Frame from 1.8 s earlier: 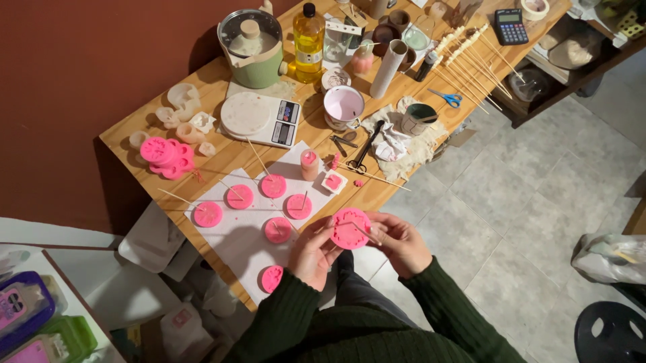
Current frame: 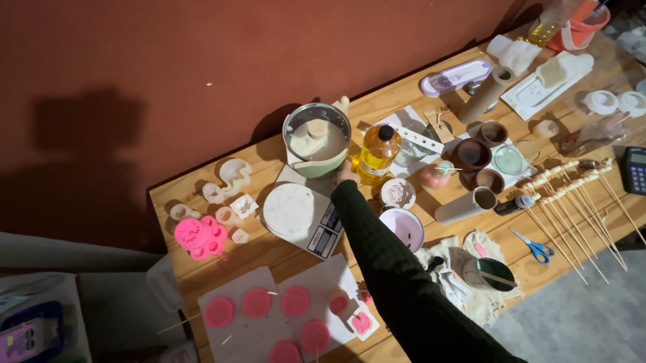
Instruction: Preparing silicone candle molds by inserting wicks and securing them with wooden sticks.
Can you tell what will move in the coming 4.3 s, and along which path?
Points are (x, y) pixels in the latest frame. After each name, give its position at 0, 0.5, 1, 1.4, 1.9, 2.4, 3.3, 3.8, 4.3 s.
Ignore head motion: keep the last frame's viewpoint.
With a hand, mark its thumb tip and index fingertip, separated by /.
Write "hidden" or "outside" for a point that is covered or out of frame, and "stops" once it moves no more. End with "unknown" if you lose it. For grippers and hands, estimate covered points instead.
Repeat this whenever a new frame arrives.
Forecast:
right hand: (347, 157)/(343, 168) (350, 159)/(340, 167) (481, 271)/(458, 300) outside outside outside outside outside outside

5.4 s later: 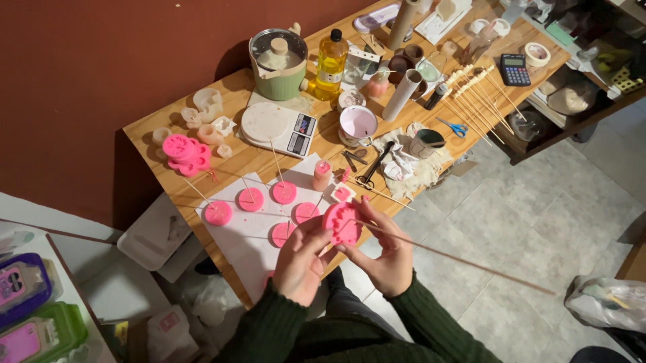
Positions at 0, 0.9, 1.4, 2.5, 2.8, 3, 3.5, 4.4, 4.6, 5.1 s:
round pink silicone mold: (340, 224) (339, 212) (341, 217) (341, 228) (277, 264) (245, 269) (258, 255) hidden hidden hidden
pink flower candle on a wooden stick: (347, 225) (349, 214) (352, 219) (354, 230) (412, 214) (415, 215) (416, 230) outside outside outside
left hand: (327, 234)/(330, 218) (325, 222)/(330, 213) (322, 221)/(331, 219) (333, 219)/(335, 220) (260, 265)/(264, 251) (231, 266)/(229, 260) (244, 260)/(244, 253) outside outside outside
right hand: (339, 251)/(360, 201) (339, 238)/(357, 210) (345, 239)/(368, 199) (346, 247)/(368, 198) (400, 240)/(432, 185) (407, 239)/(434, 190) (410, 255)/(430, 202) outside/(604, 233) outside/(640, 245) outside/(645, 168)

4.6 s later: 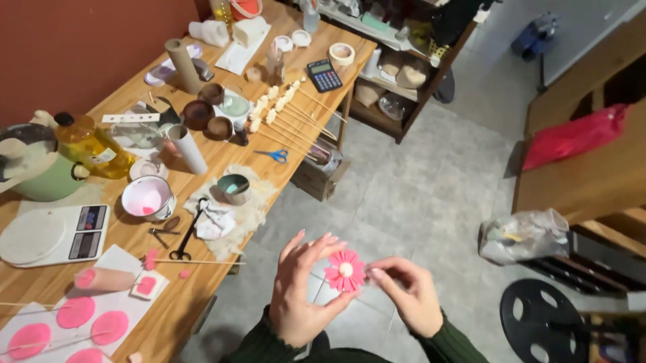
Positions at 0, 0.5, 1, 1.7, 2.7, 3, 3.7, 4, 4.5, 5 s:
pink flower candle on a wooden stick: (345, 270) (351, 145) (344, 44) (270, 60) (261, 53) (279, 44) (288, 58) (287, 61) (287, 62) (284, 54)
small clear glass bottle: (276, 67) (276, 67) (276, 67) (270, 48) outside stops
left hand: (356, 289)/(328, 235) (358, 161)/(337, 113) (327, 89)/(315, 67) (286, 60)/(269, 56) (277, 54)/(260, 52) (298, 48)/(275, 46) (300, 92)/(280, 92) (299, 90)/(282, 91) (299, 86)/(284, 86) (297, 89)/(297, 90)
right hand: (372, 276)/(363, 272) (367, 179)/(366, 177) (358, 72)/(356, 71) (278, 35)/(282, 20) (290, 52)/(287, 55) (319, 72)/(316, 72) (314, 76)/(314, 76) (312, 78)/(313, 80) (314, 81)/(313, 78) (337, 32)/(336, 34)

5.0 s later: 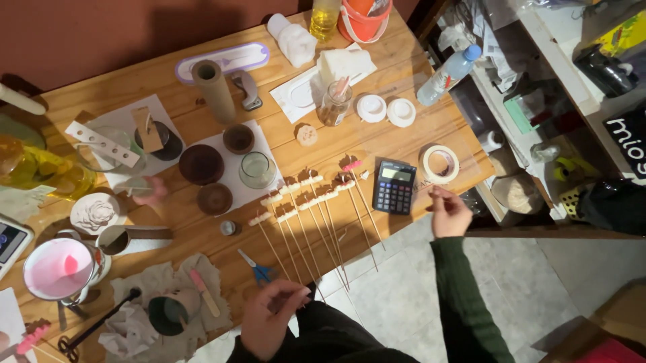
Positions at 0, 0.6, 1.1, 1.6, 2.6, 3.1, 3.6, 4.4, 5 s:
pink flower candle on a wooden stick: (351, 165) (346, 164) (344, 164) (351, 160) (348, 160) (409, 134) stops
left hand: (302, 296)/(304, 292) (295, 297)/(306, 301) (289, 297)/(301, 298) (290, 298)/(302, 301) (291, 301)/(301, 302) (288, 306)/(296, 302) (302, 325)/(293, 328) outside outside
right hand: (434, 194)/(432, 193) (366, 202)/(368, 198) (358, 199)/(361, 199) (361, 196)/(366, 199) (362, 194)/(366, 198) (390, 189)/(388, 187) (478, 200)/(469, 196) outside outside

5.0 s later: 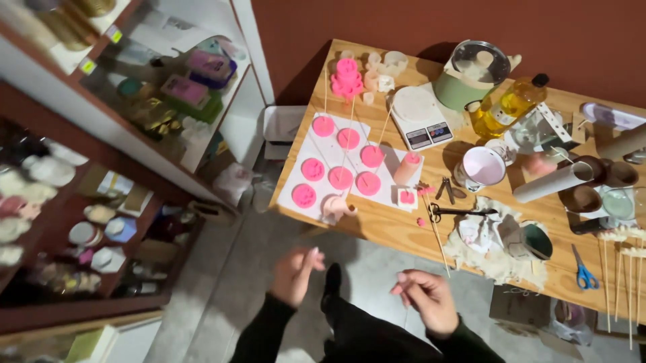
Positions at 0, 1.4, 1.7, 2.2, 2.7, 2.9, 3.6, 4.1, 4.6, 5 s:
round pink silicone mold with wax and a wooden stick: (340, 177) (353, 192) (350, 194) (347, 205) (342, 208) (339, 207) (332, 205) (326, 203) (317, 209) (371, 184)
left hand: (317, 256)/(320, 265) (328, 181)/(354, 150) (335, 184)/(334, 179) (333, 190)/(334, 185) (328, 189)/(336, 193) (326, 188)/(332, 193) (337, 181)/(323, 189) (332, 185)/(316, 184) (337, 190)/(317, 192) (363, 157)/(347, 174)
right hand: (408, 285)/(398, 282) (355, 197)/(357, 190) (354, 203)/(362, 200) (354, 214)/(360, 208) (350, 215)/(355, 207) (347, 213)/(350, 205) (333, 212)/(345, 204) (322, 209)/(352, 191) (312, 212)/(346, 192) (368, 214)/(366, 198)

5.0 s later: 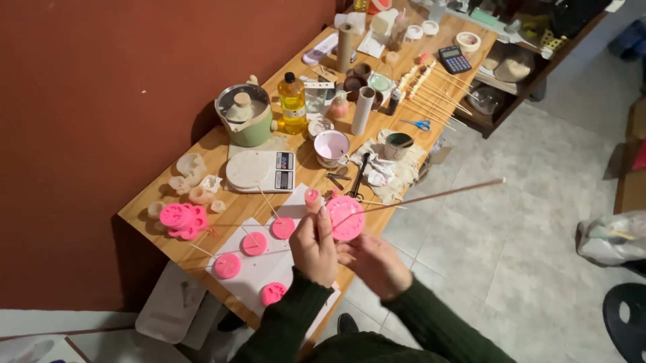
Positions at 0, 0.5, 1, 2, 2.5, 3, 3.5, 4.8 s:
round pink silicone mold with wax and a wooden stick: (344, 218) (355, 231) (367, 236) (371, 235) (373, 243) (372, 247) (364, 219) (368, 246)
left hand: (326, 212)/(331, 235) (330, 227)/(345, 245) (362, 224)/(338, 249) (362, 232)/(350, 247) (355, 226)/(352, 251) (374, 227)/(345, 246) (346, 211)/(349, 237) (356, 229)/(358, 230)
right hand: (368, 232)/(346, 231) (351, 226)/(348, 229) (351, 248)/(358, 235) (364, 245)/(361, 230) (366, 263)/(363, 243) (364, 272)/(363, 250) (356, 226)/(359, 223) (378, 271)/(380, 261)

